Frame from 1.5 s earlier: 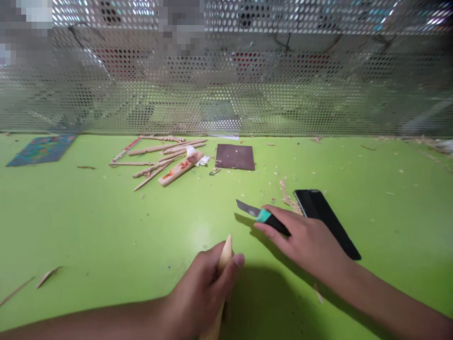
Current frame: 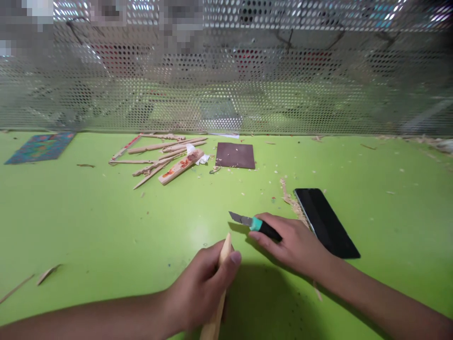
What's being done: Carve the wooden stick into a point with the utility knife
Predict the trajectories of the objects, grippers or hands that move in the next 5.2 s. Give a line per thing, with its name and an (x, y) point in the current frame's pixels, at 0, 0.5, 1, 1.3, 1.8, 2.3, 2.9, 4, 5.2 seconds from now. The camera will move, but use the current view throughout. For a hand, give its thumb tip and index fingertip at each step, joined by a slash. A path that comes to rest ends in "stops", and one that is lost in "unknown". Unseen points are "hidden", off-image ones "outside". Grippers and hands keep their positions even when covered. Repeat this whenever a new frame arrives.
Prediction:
pale tapered wooden stick: (218, 291) (218, 293) (216, 296) (216, 294) (216, 298) (215, 298) (209, 302) (210, 301) (211, 299)
teal and black utility knife: (261, 226) (259, 246) (256, 247) (262, 228) (257, 250) (259, 232) (260, 240) (258, 233) (255, 239)
left hand: (241, 249)/(232, 275) (254, 269)/(244, 274) (249, 256)/(235, 280) (245, 253)/(229, 277) (252, 260)/(234, 282) (240, 244)/(230, 278) (256, 268)/(233, 270) (250, 250)/(230, 285) (249, 258)/(229, 282)
right hand: (250, 232)/(253, 230) (252, 256)/(250, 244) (251, 255)/(247, 238) (256, 235)/(252, 227) (253, 264)/(247, 244) (251, 238)/(249, 234) (249, 248)/(250, 246) (246, 239)/(252, 241) (246, 252)/(246, 241)

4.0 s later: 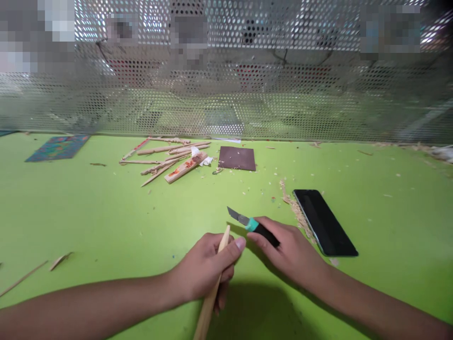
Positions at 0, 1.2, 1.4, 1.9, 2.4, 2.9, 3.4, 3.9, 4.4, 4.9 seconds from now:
pale tapered wooden stick: (212, 285) (213, 284) (213, 284) (213, 286) (214, 286) (215, 287) (220, 289) stops
teal and black utility knife: (258, 228) (256, 234) (256, 232) (256, 233) (257, 241) (255, 250) (258, 235) (257, 253) (254, 253) (256, 236)
left hand: (250, 238)/(231, 274) (249, 247)/(230, 271) (245, 248)/(230, 273) (249, 248)/(230, 275) (250, 252)/(233, 271) (256, 260)/(235, 278) (245, 246)/(233, 281) (260, 273)/(235, 282) (258, 261)/(236, 282) (249, 246)/(232, 287)
right hand: (247, 232)/(252, 236) (246, 244)/(247, 237) (247, 238)/(248, 234) (246, 239)/(247, 234) (246, 250)/(247, 243) (247, 261)/(243, 245) (249, 244)/(248, 236) (245, 264)/(248, 254) (245, 263)/(244, 248) (247, 246)/(249, 241)

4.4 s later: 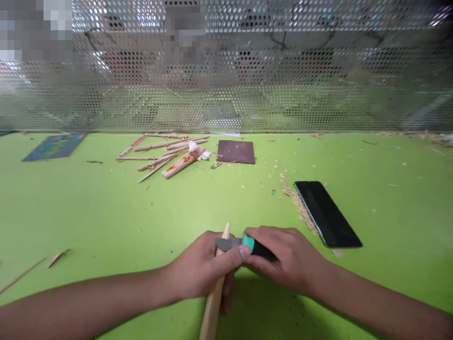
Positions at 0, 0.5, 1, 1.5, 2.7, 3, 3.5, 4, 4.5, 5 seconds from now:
pale tapered wooden stick: (217, 284) (216, 283) (221, 276) (220, 273) (221, 280) stops
teal and black utility knife: (253, 246) (255, 229) (258, 222) (253, 241) (253, 243) (259, 222) (255, 247) (261, 220) (256, 245) (264, 215)
left hand: (256, 254)/(235, 277) (247, 239)/(230, 282) (256, 275)/(242, 262) (255, 268)/(237, 273) (254, 248)/(233, 278) (251, 245)/(233, 277) (254, 258)/(237, 274) (248, 252)/(234, 275) (254, 260)/(233, 275) (250, 247)/(230, 281)
right hand: (244, 257)/(243, 242) (245, 239)/(248, 235) (247, 229)/(250, 227) (242, 252)/(243, 241) (245, 253)/(242, 233) (248, 231)/(247, 220) (244, 259)/(247, 246) (249, 227)/(250, 221) (246, 259)/(247, 243) (252, 227)/(255, 216)

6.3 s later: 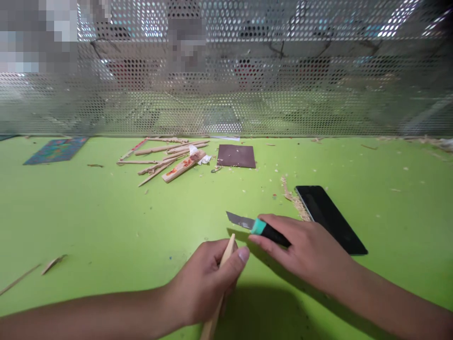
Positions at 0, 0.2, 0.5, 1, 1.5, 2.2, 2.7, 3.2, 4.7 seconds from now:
pale tapered wooden stick: (219, 290) (219, 289) (220, 289) (224, 288) (225, 288) (209, 288) stops
teal and black utility knife: (264, 229) (260, 245) (258, 248) (262, 223) (261, 223) (258, 245) (257, 235) (258, 246) (256, 248)
left hand: (251, 249)/(234, 277) (253, 253)/(239, 277) (254, 255)/(233, 279) (258, 274)/(239, 272) (244, 261)/(239, 267) (249, 253)/(238, 260) (244, 248)/(232, 272) (249, 254)/(236, 269) (249, 250)/(227, 276)
right hand: (253, 236)/(255, 227) (248, 253)/(252, 244) (247, 257)/(248, 241) (248, 228)/(262, 237) (248, 228)/(264, 238) (244, 255)/(253, 251) (249, 243)/(249, 238) (248, 254)/(249, 249) (248, 254)/(248, 244)

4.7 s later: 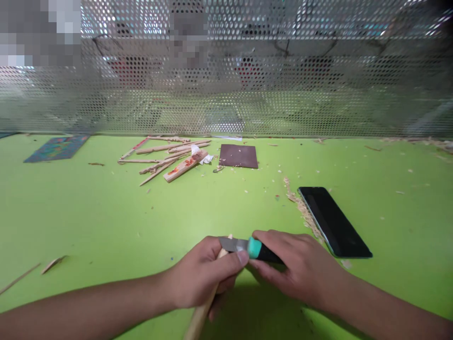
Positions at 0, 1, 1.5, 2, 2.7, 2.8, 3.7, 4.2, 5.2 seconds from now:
pale tapered wooden stick: (210, 291) (214, 290) (215, 291) (216, 290) (217, 292) (217, 292) (221, 293) stops
teal and black utility knife: (260, 249) (262, 242) (259, 252) (263, 234) (259, 257) (259, 256) (262, 229) stops
left hand: (254, 252)/(230, 277) (245, 243)/(232, 280) (256, 257)/(240, 286) (249, 248)/(233, 282) (260, 266)/(236, 282) (256, 258)/(236, 285) (260, 264)/(248, 280) (264, 275)/(247, 278) (260, 271)/(245, 282)
right hand: (252, 255)/(251, 245) (252, 247)/(254, 245) (254, 257)/(250, 246) (257, 243)/(257, 235) (255, 263)/(249, 253) (253, 260)/(249, 246) (252, 234)/(263, 242) stops

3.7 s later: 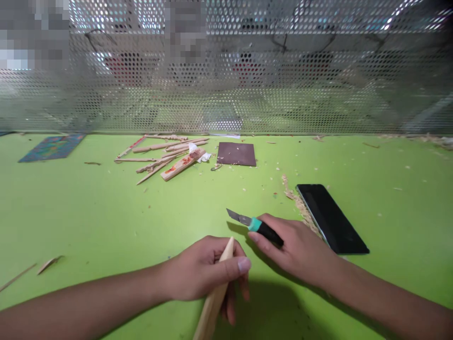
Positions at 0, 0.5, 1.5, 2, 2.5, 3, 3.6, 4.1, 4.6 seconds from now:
teal and black utility knife: (260, 227) (259, 228) (258, 229) (260, 229) (258, 248) (258, 247) (258, 250) (259, 233) (258, 250)
left hand: (257, 262)/(246, 277) (261, 273)/(245, 276) (257, 269)/(243, 279) (249, 254)/(237, 285) (255, 258)/(235, 296) (255, 254)/(235, 299) (258, 263)/(238, 291) (256, 256)/(236, 284) (259, 263)/(241, 284)
right hand: (250, 232)/(261, 240) (250, 233)/(260, 239) (248, 235)/(262, 241) (249, 236)/(262, 242) (245, 259)/(256, 254) (246, 256)/(253, 250) (248, 263)/(252, 251) (247, 239)/(255, 237) (245, 261)/(254, 253)

